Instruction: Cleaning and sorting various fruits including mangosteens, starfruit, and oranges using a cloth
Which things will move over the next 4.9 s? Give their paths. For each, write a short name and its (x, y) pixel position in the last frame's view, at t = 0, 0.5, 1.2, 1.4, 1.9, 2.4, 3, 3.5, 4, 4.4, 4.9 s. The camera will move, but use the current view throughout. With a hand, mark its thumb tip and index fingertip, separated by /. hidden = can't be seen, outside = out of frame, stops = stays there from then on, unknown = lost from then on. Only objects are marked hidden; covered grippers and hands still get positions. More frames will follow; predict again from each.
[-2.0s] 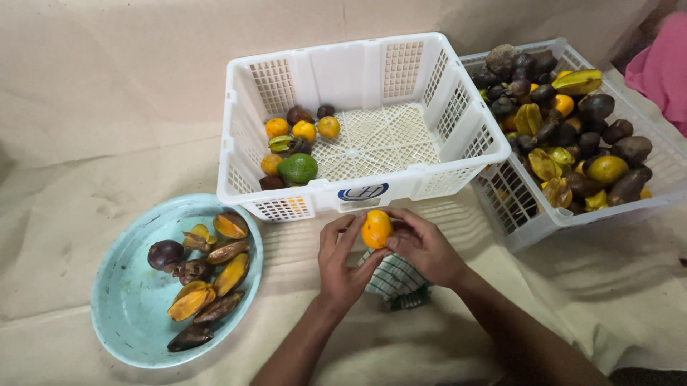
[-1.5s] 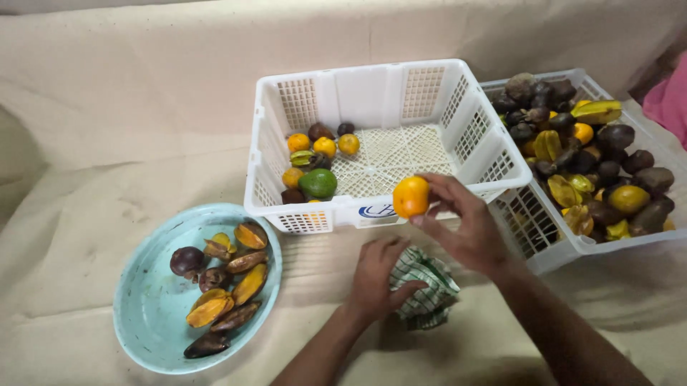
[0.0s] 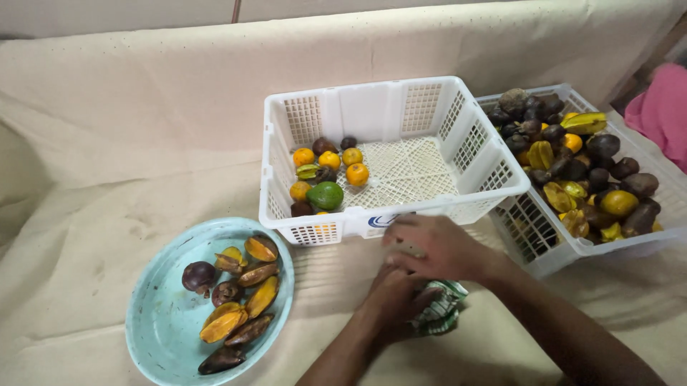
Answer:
greenish-yellow tangerine: (618, 203) (618, 203) (616, 200) (617, 195) (451, 260) (404, 247) (413, 254) (414, 250) (416, 249) (418, 250) (410, 250)
green and white checked cloth: (438, 307) (425, 298) (435, 299) stops
left hand: (437, 292)/(435, 278) (413, 272)/(416, 269) (423, 275)/(424, 265) (424, 275)/(424, 265) (417, 273)/(416, 247) (411, 258)/(398, 233) (411, 270)/(404, 243) (412, 258)/(396, 226) (414, 265)/(409, 238) (415, 265)/(404, 236) (411, 266)/(399, 236)
right hand: (387, 256)/(385, 247) (413, 310)/(409, 256) (618, 208)/(625, 192) (608, 204)/(620, 191) (454, 281)/(447, 247) (418, 264)/(417, 226) (417, 261)/(406, 240) (415, 271)/(414, 234) (420, 257)/(412, 233) (419, 267)/(417, 230) (431, 249)/(419, 227)

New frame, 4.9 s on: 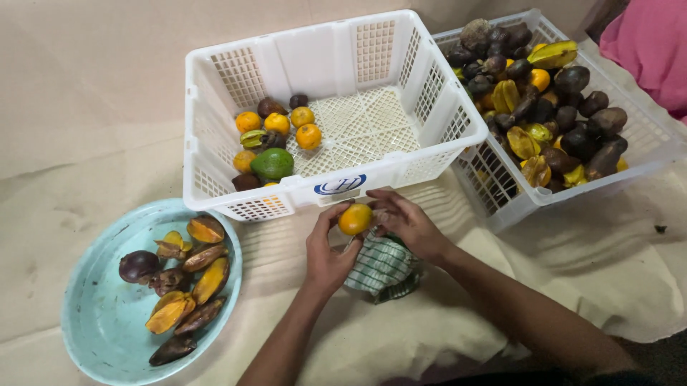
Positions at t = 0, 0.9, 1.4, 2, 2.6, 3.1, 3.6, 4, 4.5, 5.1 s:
greenish-yellow tangerine: (355, 219) (349, 216) (356, 219) (352, 213) (341, 209) (335, 207) (354, 214) (355, 220) (361, 228) (360, 224)
green and white checked cloth: (382, 266) (382, 266) (382, 266) (382, 266) (369, 258) (378, 260) (392, 228) (382, 226) (386, 231) (389, 235)
left hand: (363, 233)/(347, 204) (361, 229)/(337, 199) (369, 233)/(344, 203) (361, 225)/(340, 199) (337, 219)/(332, 201) (320, 216)/(326, 195) (365, 231)/(346, 194) (370, 237)/(350, 198) (377, 244)/(362, 203) (370, 241)/(353, 204)
right hand: (380, 214)/(369, 191) (382, 221)/(371, 199) (371, 223)/(361, 202) (376, 224)/(371, 197) (359, 305)/(345, 260) (370, 282)/(350, 265) (390, 231)/(381, 213) (380, 236)/(367, 218) (383, 240)/(367, 223) (383, 240)/(371, 221)

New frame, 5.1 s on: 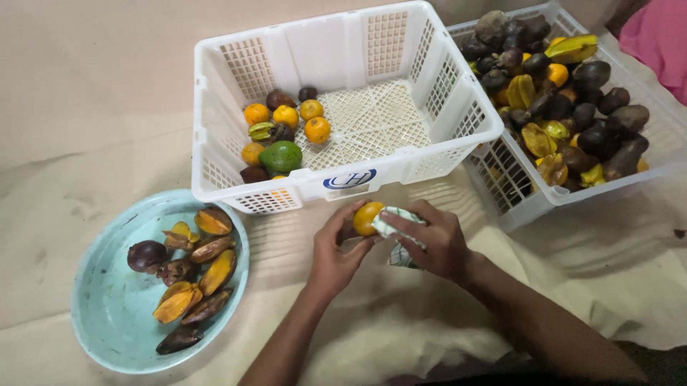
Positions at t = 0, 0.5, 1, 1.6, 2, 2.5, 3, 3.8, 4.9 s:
greenish-yellow tangerine: (370, 219) (385, 230) (381, 230) (375, 224) (370, 218) (385, 228) (383, 225) (377, 224) (384, 231)
green and white checked cloth: (399, 232) (418, 230) (410, 237) (403, 241) (411, 230) (411, 231) (410, 235) (413, 230) (409, 237)
left hand: (380, 237)/(363, 198) (381, 242)/(385, 218) (378, 243)/(378, 219) (387, 245)/(370, 213) (381, 237)/(362, 212) (391, 245)/(380, 216) (386, 246)/(373, 215) (387, 245)/(369, 208) (387, 248)/(383, 217)
right hand: (393, 236)/(382, 216) (399, 206)/(383, 209) (400, 212)/(389, 212) (396, 229)/(383, 213) (405, 222)/(396, 202) (404, 205)/(390, 188) (405, 218)/(392, 199) (411, 209)/(396, 192) (398, 222)/(387, 204)

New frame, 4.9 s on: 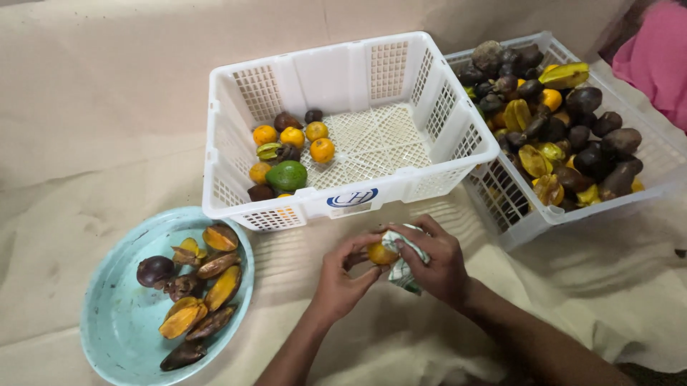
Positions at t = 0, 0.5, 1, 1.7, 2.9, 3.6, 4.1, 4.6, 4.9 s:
greenish-yellow tangerine: (382, 250) (377, 240) (369, 235) (369, 239) (375, 241) (382, 248) (372, 242) (365, 235) (380, 246)
left hand: (385, 266)/(382, 236) (382, 259)/(374, 231) (380, 256)/(359, 226) (377, 255)/(364, 226) (371, 249)/(367, 222) (380, 261)/(376, 227) (374, 256)/(368, 224) (368, 250)/(358, 221) (382, 259)/(375, 228)
right hand: (395, 241)/(384, 223) (395, 242)/(386, 226) (394, 246)/(387, 226) (396, 242)/(387, 224) (401, 237)/(389, 221) (404, 232)/(389, 220) (392, 245)/(384, 228) (387, 250)/(379, 231) (399, 224)/(386, 214)

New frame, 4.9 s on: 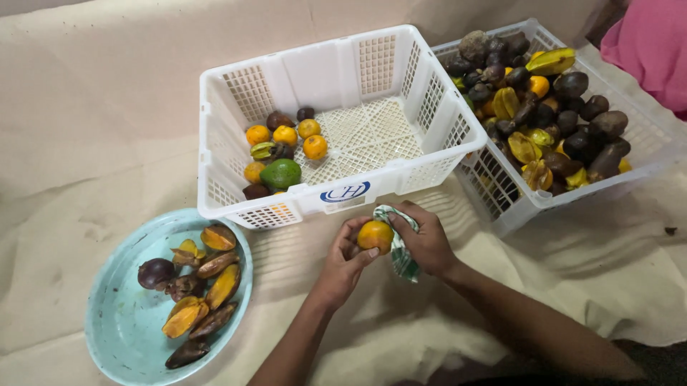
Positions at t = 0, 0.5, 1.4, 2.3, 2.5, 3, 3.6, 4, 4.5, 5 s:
greenish-yellow tangerine: (375, 237) (374, 240) (362, 229) (374, 236) (374, 229) (311, 154) (316, 173) (318, 168) stops
green and white checked cloth: (400, 241) (399, 245) (391, 252) (398, 265) (398, 265) (405, 252) (401, 253) (404, 254) (394, 254) (412, 254)
left hand: (377, 250)/(369, 220) (378, 252)/(366, 225) (367, 245)/(354, 218) (385, 251)/(365, 227) (376, 241)/(349, 218) (398, 275)/(404, 245) (394, 272)/(398, 241) (397, 272)/(399, 241) (393, 270)/(396, 253) (401, 266)/(407, 243)
right hand: (392, 214)/(379, 205) (394, 220)/(380, 207) (381, 244)/(375, 226) (372, 223)/(358, 216) (368, 231)/(359, 212) (316, 171)/(313, 159) (319, 176)/(306, 166) (313, 173)/(306, 160) (403, 271)/(397, 248) (519, 96)/(514, 90)

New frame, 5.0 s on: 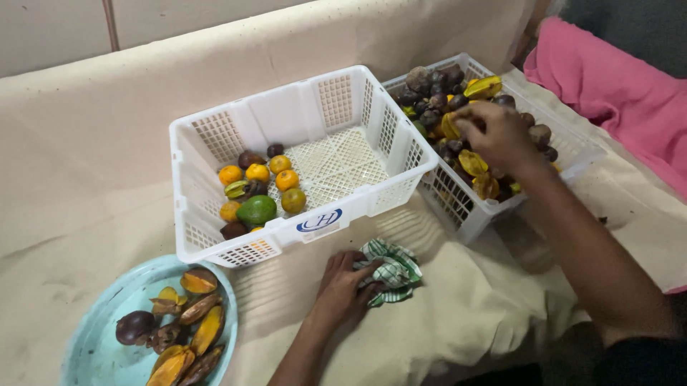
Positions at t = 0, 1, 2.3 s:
bright orange tangerine: (473, 109) (475, 107) (335, 244)
green and white checked cloth: (389, 271) (386, 271) (375, 278)
left hand: (380, 284)/(383, 262) (379, 283)/(382, 260) (331, 249)/(320, 236)
right hand: (459, 122)/(454, 117) (471, 111)/(480, 95) (350, 252)/(343, 229)

